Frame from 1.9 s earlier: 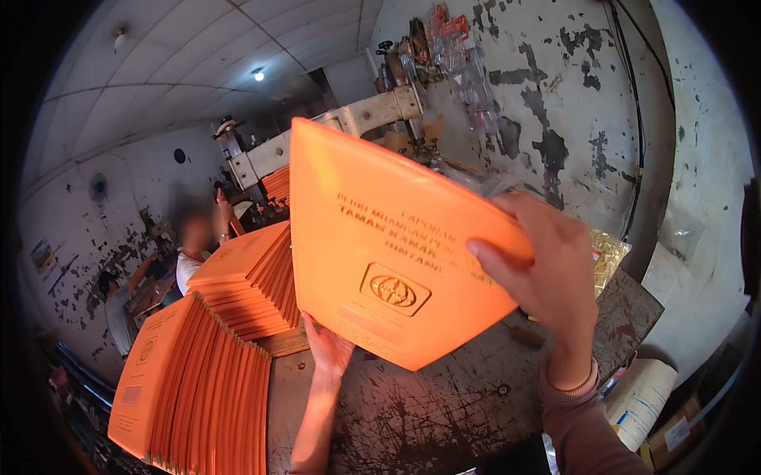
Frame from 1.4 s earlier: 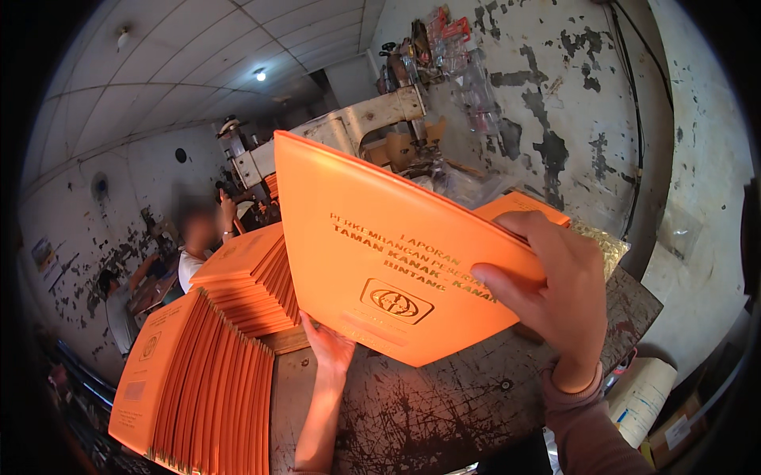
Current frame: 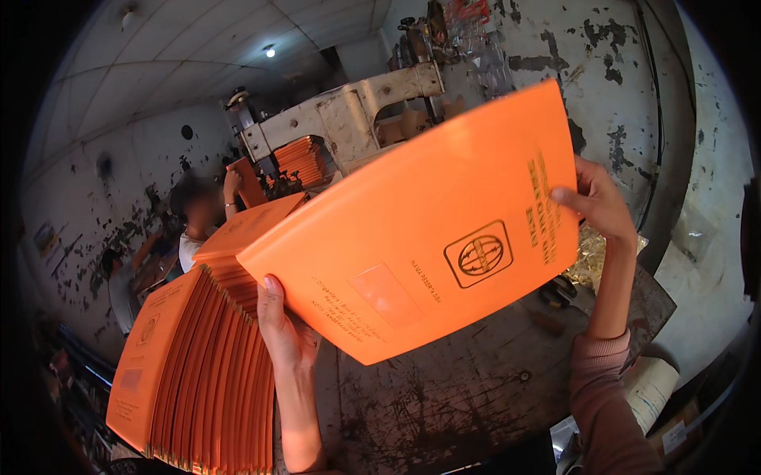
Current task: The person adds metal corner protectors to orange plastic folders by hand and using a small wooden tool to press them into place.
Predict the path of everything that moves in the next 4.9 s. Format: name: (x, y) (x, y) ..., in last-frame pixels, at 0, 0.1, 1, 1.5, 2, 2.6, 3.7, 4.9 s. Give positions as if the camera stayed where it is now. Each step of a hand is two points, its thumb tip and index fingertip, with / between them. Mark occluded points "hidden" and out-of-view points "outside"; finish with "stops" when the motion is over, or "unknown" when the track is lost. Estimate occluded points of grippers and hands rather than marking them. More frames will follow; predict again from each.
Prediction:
orange plastic folder with gold print: (428, 237) (418, 254) (428, 301) (442, 284) (390, 224) (417, 224) (430, 292) (462, 383)
left hand: (264, 277)/(281, 254) (263, 277)/(275, 256) (317, 324)/(318, 302) (335, 343)/(338, 309) (326, 347)/(334, 354) (286, 306)/(300, 311) outside (354, 435)/(315, 422)
right hand: (557, 177)/(547, 163) (548, 207)/(536, 181) (568, 252)/(554, 224) (573, 233)/(555, 211) (585, 194)/(570, 125) (537, 183)/(521, 151) (552, 242)/(536, 205) (649, 274)/(598, 287)

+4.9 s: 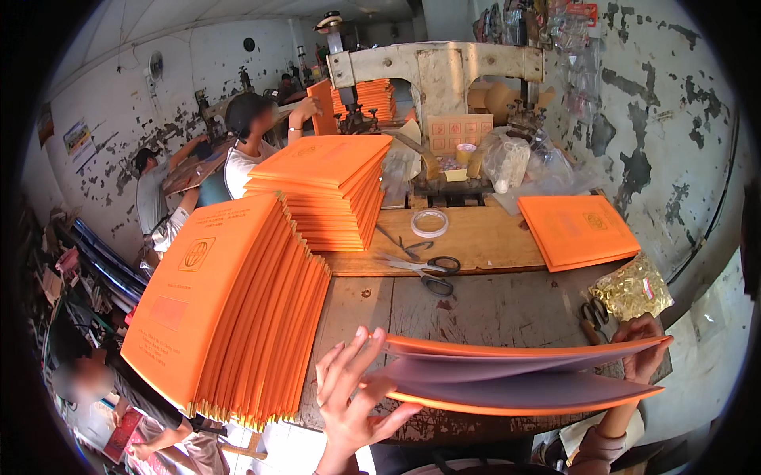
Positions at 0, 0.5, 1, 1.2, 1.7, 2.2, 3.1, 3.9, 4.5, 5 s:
orange plastic folder with gold print: (523, 374) (508, 361) (490, 347) (495, 348) (492, 314) (491, 314) (518, 325) (539, 293) (533, 288) (544, 278)
left hand: (426, 404)/(389, 387) (409, 457)/(396, 448) (413, 441)/(414, 421) (431, 449)/(425, 417) (476, 438)/(489, 397) (467, 443)/(477, 406) (579, 263)/(592, 227) (575, 222)/(572, 215) (587, 219)/(582, 214) (577, 222)/(573, 214)
right hand: (673, 338)/(634, 329) (621, 296)/(612, 285) (620, 284)/(615, 282) (625, 281)/(615, 271) (574, 266)/(569, 259) (565, 285)/(563, 269) (540, 302)/(535, 290) (587, 294)/(584, 291) (582, 279)/(579, 278) (584, 290)/(579, 287)

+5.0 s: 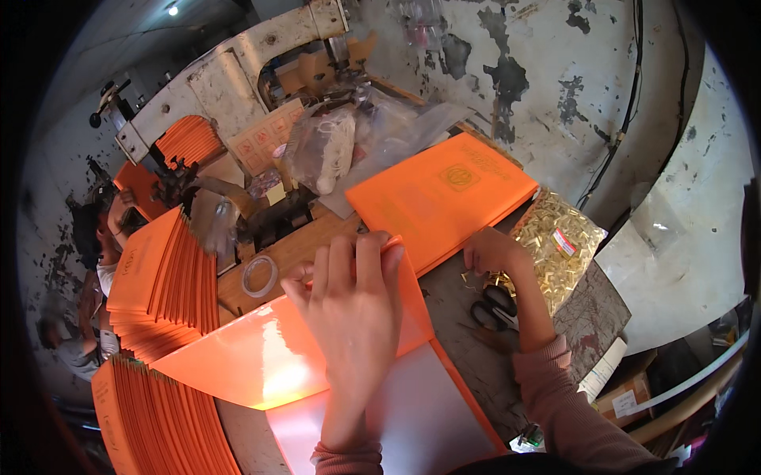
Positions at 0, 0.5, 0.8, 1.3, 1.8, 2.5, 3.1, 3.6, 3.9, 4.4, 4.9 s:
orange plastic folder with gold print: (351, 374) (350, 366) (348, 374) (332, 384) (335, 377) (331, 377) (336, 377) (333, 381) (332, 383) (350, 386) (365, 451)
gold metal corner protector: hidden hidden hidden (448, 220) (404, 236) (400, 237) (404, 254) (403, 249) (407, 253) (409, 274) (507, 429)
left hand: (392, 248)/(377, 243) (389, 247)/(375, 243) (396, 252)/(384, 247) (393, 252)/(381, 244) (391, 252)/(379, 243) (394, 255)/(380, 245) (404, 264)/(389, 256) (395, 264)/(385, 254) (390, 270)/(388, 260) (401, 283)/(395, 272) (476, 451)/(475, 425)
right hand: (477, 268)/(470, 265) (466, 272)/(462, 266) (466, 272)/(461, 269) (457, 225)/(444, 217) (420, 236)/(415, 220) (418, 238)/(410, 225) (424, 255)/(420, 248) (421, 254)/(414, 240) (423, 258)/(413, 246) (432, 276)/(434, 267) (511, 425)/(522, 407)

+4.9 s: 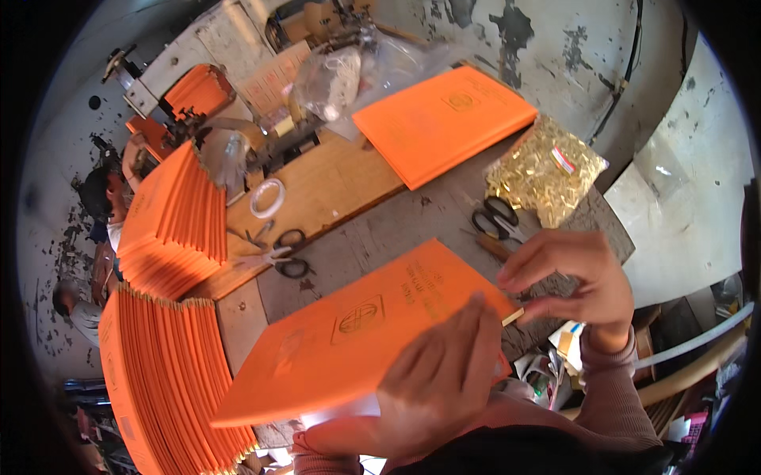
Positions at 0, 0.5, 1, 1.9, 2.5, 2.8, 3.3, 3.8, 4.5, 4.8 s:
orange plastic folder with gold print: (363, 338) (398, 348) (402, 346) (401, 342) (400, 344) (397, 341) (391, 342) (376, 340) (349, 288) (331, 298)
gold metal corner protector: (512, 316) (510, 374) (506, 377) (505, 375) (505, 374) (499, 371) (502, 363) (512, 311) hidden hidden
left hand: (481, 344)/(479, 306) (478, 400)/(494, 378) (481, 397)/(498, 380) (484, 398)/(498, 380) (485, 395)/(495, 377) (480, 392)/(489, 377) (435, 401)/(441, 378) (240, 420)/(234, 402) (187, 249)/(198, 245) (185, 252)/(193, 232)
right hand: (517, 314)/(527, 289) (519, 381)/(512, 374) (512, 382)/(501, 382) (511, 380)/(499, 385) (509, 375)/(506, 394) (504, 374)/(501, 393) (501, 366)/(498, 388) (506, 196)/(500, 191) (495, 189)/(489, 187) (495, 187)/(490, 182)

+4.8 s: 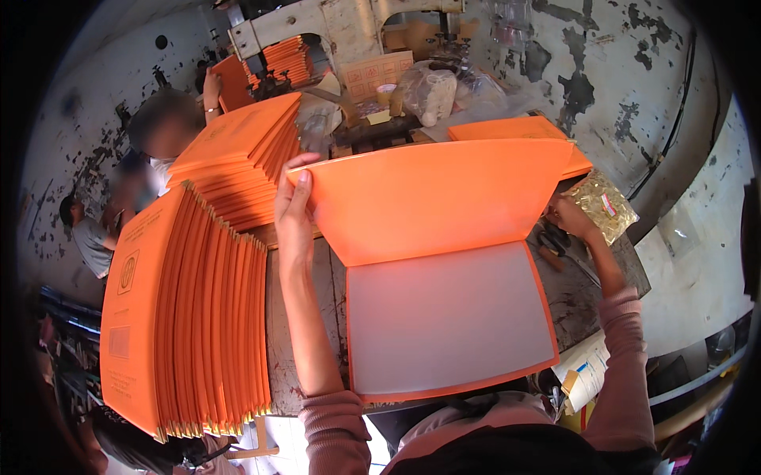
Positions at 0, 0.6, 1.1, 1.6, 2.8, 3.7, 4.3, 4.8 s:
orange plastic folder with gold print: (436, 254) (437, 255) (421, 257) (417, 256) (415, 255) stops
gold metal corner protector: hidden (579, 108) (332, 138) (284, 165) (288, 166) (293, 169) stops
left hand: (304, 168)/(313, 157) (294, 174)/(303, 166) (295, 169)/(305, 166) (295, 172)/(299, 169) (298, 170)/(298, 170) (294, 174)/(285, 168) (296, 179)/(286, 173) (295, 180)/(292, 174)
right hand: (550, 216)/(548, 212) (586, 114)/(575, 95) (339, 130)/(336, 124) (290, 161)/(283, 156) (298, 164)/(289, 160) (302, 166)/(306, 162) (316, 181)/(315, 167) (318, 177)/(317, 164)

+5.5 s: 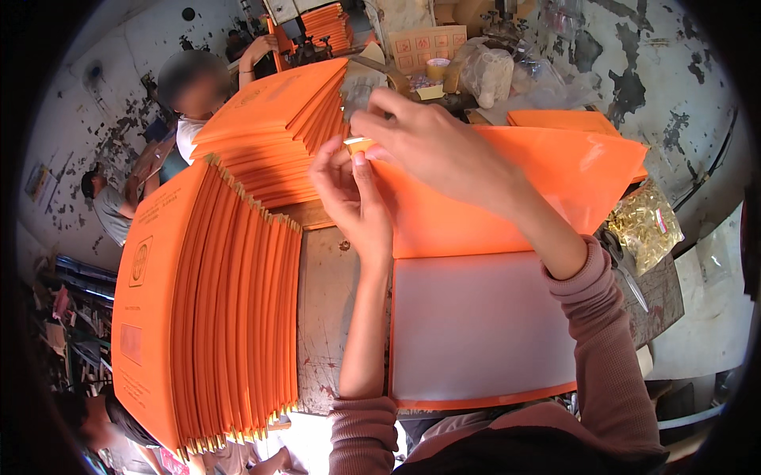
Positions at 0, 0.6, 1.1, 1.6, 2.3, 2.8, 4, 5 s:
orange plastic folder with gold print: (485, 254) (481, 252) (484, 253) (492, 254) (492, 250) (491, 253) (493, 250) (485, 191)
gold metal corner protector: (353, 140) (348, 150) (340, 142) (343, 141) (346, 141) hidden (383, 112) (327, 162)
left hand: (359, 157)/(345, 144) (346, 162)/(347, 153) (345, 160)/(345, 149) (345, 154)/(353, 150) (335, 149)/(349, 145) (323, 151)/(340, 143) (390, 197)/(395, 188) (356, 215)/(377, 203)
right hand: (380, 150)/(380, 131) (365, 162)/(373, 148) (377, 164)/(376, 149) (376, 161)/(377, 144) (365, 154)/(373, 140) (356, 165)/(356, 149) (556, 393)/(569, 348) (582, 172)/(610, 150)

